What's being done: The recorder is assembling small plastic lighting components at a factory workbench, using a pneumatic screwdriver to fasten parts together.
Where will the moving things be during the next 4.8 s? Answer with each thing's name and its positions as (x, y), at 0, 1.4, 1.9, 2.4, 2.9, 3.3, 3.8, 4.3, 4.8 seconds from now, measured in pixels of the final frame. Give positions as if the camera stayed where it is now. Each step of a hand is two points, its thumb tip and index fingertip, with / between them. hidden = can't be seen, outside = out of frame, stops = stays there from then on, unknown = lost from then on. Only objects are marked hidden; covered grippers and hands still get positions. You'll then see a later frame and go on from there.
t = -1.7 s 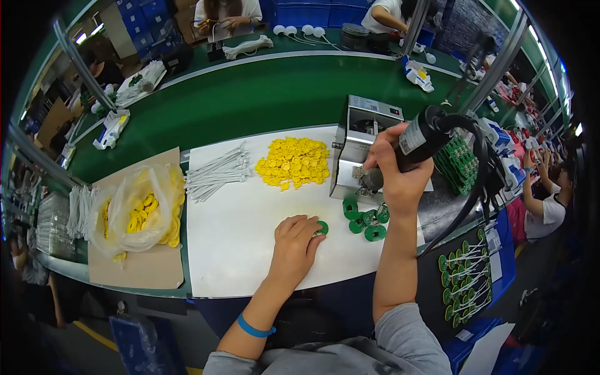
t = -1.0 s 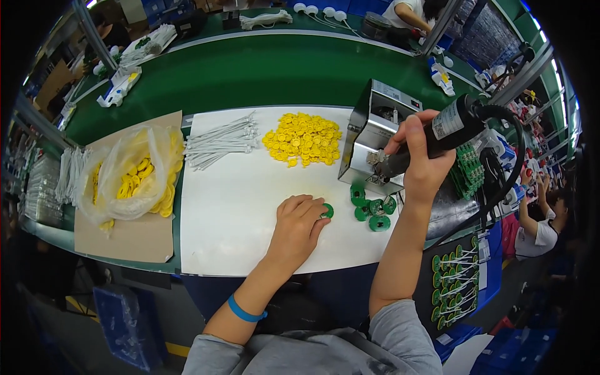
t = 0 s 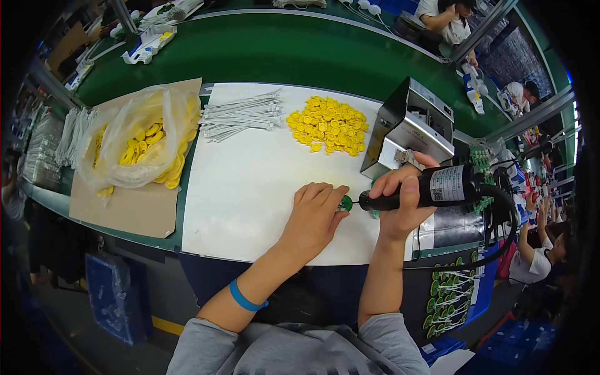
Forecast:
black powered screwdriver: (427, 187) (484, 160) (482, 156) (467, 180) (416, 184) (405, 184) (413, 190) (477, 173) (488, 175)
green circuit board in yellow housing: hidden (365, 208) (360, 208) (354, 208) (342, 208) (340, 208) (354, 214) (342, 238) (269, 264)
right hand: (405, 177)/(416, 152) (477, 138)/(481, 135) (473, 137)/(475, 135) (454, 162)/(463, 136) (389, 173)/(408, 141) (364, 184)/(384, 156) (398, 181)/(405, 170) (453, 219)/(491, 207) (239, 153)/(245, 148)

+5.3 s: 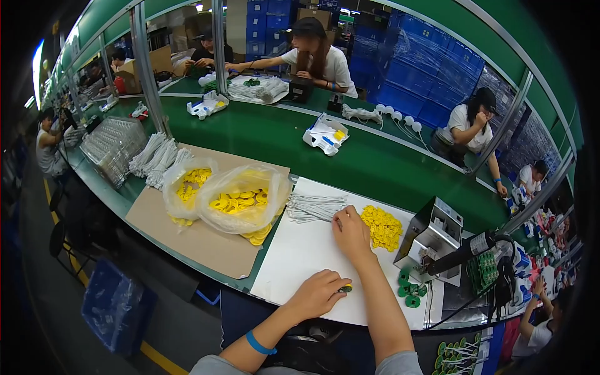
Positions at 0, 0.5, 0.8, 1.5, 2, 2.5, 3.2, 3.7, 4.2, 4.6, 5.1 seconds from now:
green circuit board in yellow housing: (345, 288) (333, 275) (339, 266) (360, 268) (361, 272) (354, 275) (345, 313) (415, 315) (463, 368) outside outside
white connector cable: hidden (373, 244) (383, 268) (381, 279) (380, 282) hidden hidden (445, 300) (481, 367) outside outside
left hand: (345, 295)/(349, 283) (339, 279)/(334, 265) (342, 275)/(337, 252) (350, 277)/(352, 258) (349, 281)/(356, 261) (346, 283)/(354, 265) (340, 312)/(356, 294) (388, 316)/(392, 303) (443, 346)/(448, 338) (447, 347)/(450, 341) (441, 338)/(444, 332)
right hand: (335, 223)/(337, 220) (379, 242)/(378, 236) (381, 267)/(380, 248) (358, 278)/(360, 265) (357, 281)/(359, 267) (352, 279)/(352, 281) (341, 313)/(357, 312) (406, 337)/(425, 320) (455, 373)/(459, 371) outside outside

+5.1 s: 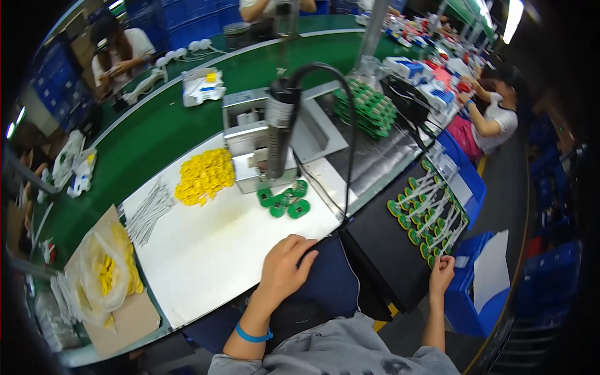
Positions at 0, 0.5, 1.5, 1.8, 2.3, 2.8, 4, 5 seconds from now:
green circuit board in yellow housing: (435, 262) (405, 323) hidden hidden hidden hidden hidden hidden
white connector cable: (454, 240) (433, 301) hidden hidden hidden hidden hidden hidden
yellow oval housing: hidden hidden hidden hidden (162, 291) (168, 281) (167, 277) (164, 277)
small yellow button piece: hidden hidden hidden (155, 285) (170, 258) (172, 279) (168, 276) (165, 277)
left hand: (315, 253)/(314, 243) (269, 294)/(266, 286) (77, 308)/(68, 299) (70, 307)/(60, 297) (165, 305)/(151, 279) (176, 290)/(145, 260) (171, 287)/(145, 259) (152, 284)/(150, 284)
right hand: (436, 256)/(440, 260) (195, 269)/(190, 257) (151, 282)/(145, 274) (153, 285)/(149, 279) (167, 259)/(168, 256) (171, 278)/(170, 273) (177, 248)/(176, 242) (187, 265)/(176, 253)

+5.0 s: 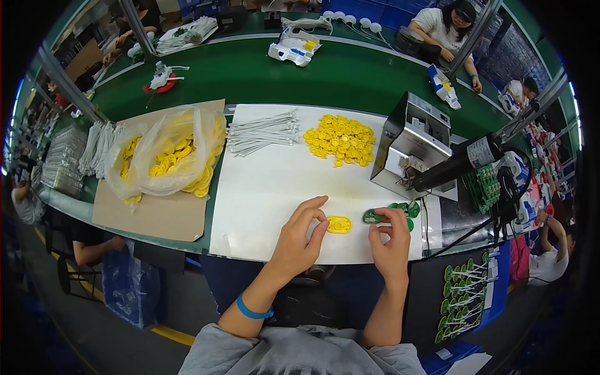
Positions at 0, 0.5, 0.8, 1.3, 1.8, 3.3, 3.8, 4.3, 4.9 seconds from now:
yellow oval housing: (337, 225) (337, 225) (339, 216) (338, 219) (326, 229) (351, 226) (353, 226) (365, 221) hidden
green oval circuit board: (375, 217) (362, 213) (345, 218) (342, 218) (331, 229) (352, 234) (355, 233) (365, 228) (399, 213)
left hand: (326, 223)/(324, 222) (338, 230)/(339, 200) (339, 228)/(339, 183) (341, 230)/(334, 185) (330, 242)/(320, 194) (342, 232)/(344, 212) (346, 232)/(348, 218) (354, 232)/(354, 214) (400, 225)/(400, 212)
right hand: (373, 227)/(375, 210) (370, 212)/(371, 208) (353, 213)/(354, 212) (350, 211)/(352, 208) (341, 222)/(338, 221) (360, 228)/(361, 227) (362, 227)/(356, 228) (372, 227)/(368, 217) (458, 207)/(460, 195)

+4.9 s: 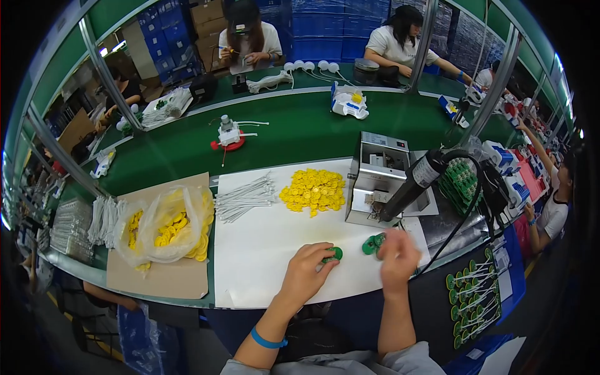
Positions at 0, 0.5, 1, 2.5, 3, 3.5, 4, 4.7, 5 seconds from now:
black powered screwdriver: (414, 185) (418, 198) (406, 171) (363, 216) (424, 204) (403, 177) (367, 221) (335, 222) (336, 221)
green oval circuit board: (332, 254) (337, 246) (334, 246) (324, 247) (328, 249) (327, 248) (313, 248) (305, 251) (302, 252)
left hand: (336, 264)/(333, 253) (339, 254)/(336, 245) (336, 252)/(333, 244) (325, 256)/(322, 246) (331, 255)/(327, 246) (331, 255)/(326, 241) (320, 254)/(309, 233) (313, 258)/(302, 234) (311, 258)/(299, 234)
right hand: (387, 236)/(388, 224) (418, 209)/(400, 168) (371, 171)/(383, 159) (325, 222)/(333, 211) (399, 196)/(402, 182) (372, 173)/(381, 161) (327, 222)/(335, 201) (289, 232)/(295, 229) (291, 229)/(299, 218)

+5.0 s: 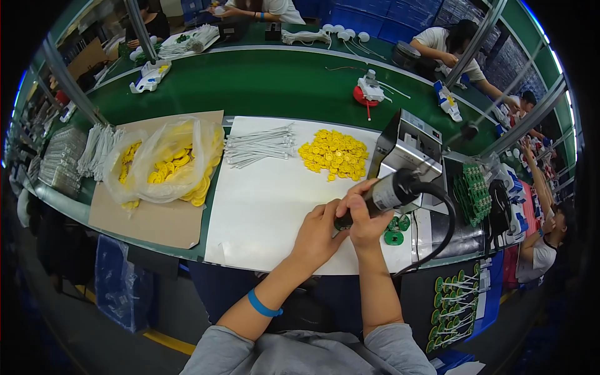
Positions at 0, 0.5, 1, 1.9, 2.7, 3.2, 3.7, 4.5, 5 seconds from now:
black powered screwdriver: (378, 199) (435, 177) (427, 177) stops
yellow oval housing: hidden hidden (303, 251) (283, 260) (259, 227) (279, 224) (298, 222) (295, 228) (383, 256)
green oval circuit board: (337, 224) (341, 233) (302, 253) (284, 262) (260, 229) (276, 227) (283, 230) (293, 234) (379, 261)
white connector cable: hidden hidden hidden (207, 151) (289, 234) (300, 232) (299, 237) (299, 245) (387, 275)
left hand: (345, 234)/(340, 203) (342, 239)/(342, 222) (303, 261)/(306, 247) (280, 268)/(283, 255) (266, 235)/(261, 209) (277, 230)/(280, 209) (292, 229)/(301, 205) (288, 230)/(304, 220) (380, 254)/(387, 246)
right hand: (347, 198)/(359, 186) (393, 204)/(433, 194) (274, 182)/(277, 175) (227, 152)/(229, 144) (278, 238)/(279, 216) (289, 231)/(293, 220) (306, 226)/(305, 225) (300, 247)/(308, 246) (387, 276)/(399, 281)

